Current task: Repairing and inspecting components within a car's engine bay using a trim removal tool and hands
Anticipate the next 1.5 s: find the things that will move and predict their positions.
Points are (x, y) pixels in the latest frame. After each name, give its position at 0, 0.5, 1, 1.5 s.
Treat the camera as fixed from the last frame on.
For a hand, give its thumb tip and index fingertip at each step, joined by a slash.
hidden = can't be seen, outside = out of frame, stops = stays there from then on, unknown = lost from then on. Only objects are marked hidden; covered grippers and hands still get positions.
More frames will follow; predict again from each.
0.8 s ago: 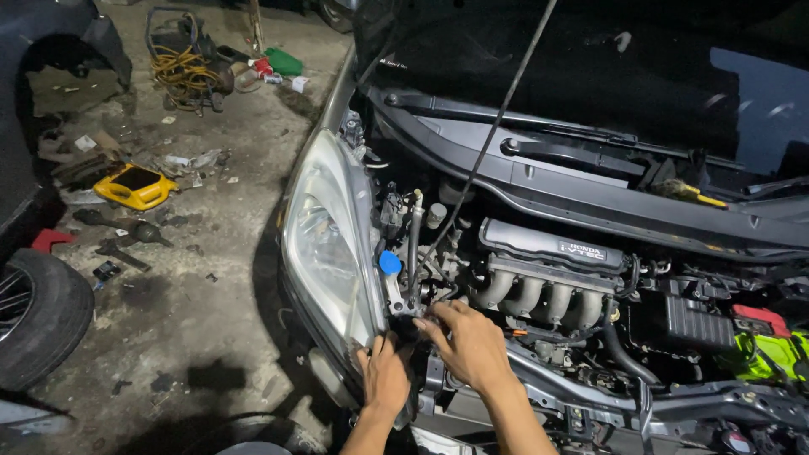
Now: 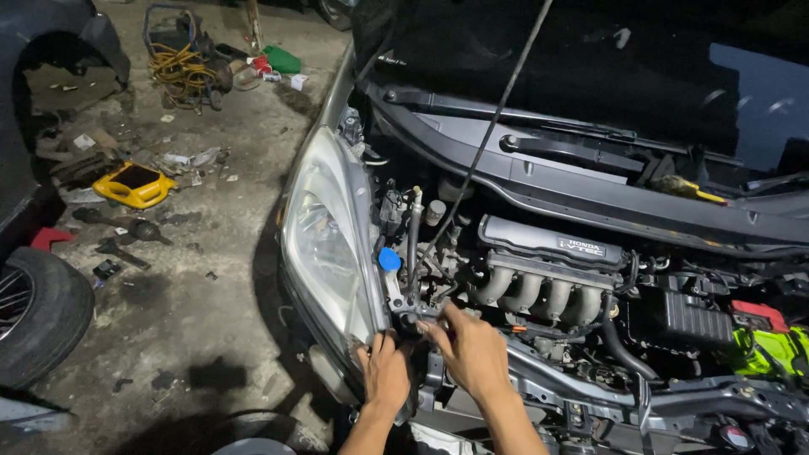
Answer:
right hand: (428, 324)/(442, 328) (436, 317)/(447, 327) (433, 318)/(456, 323) (450, 327)/(472, 356)

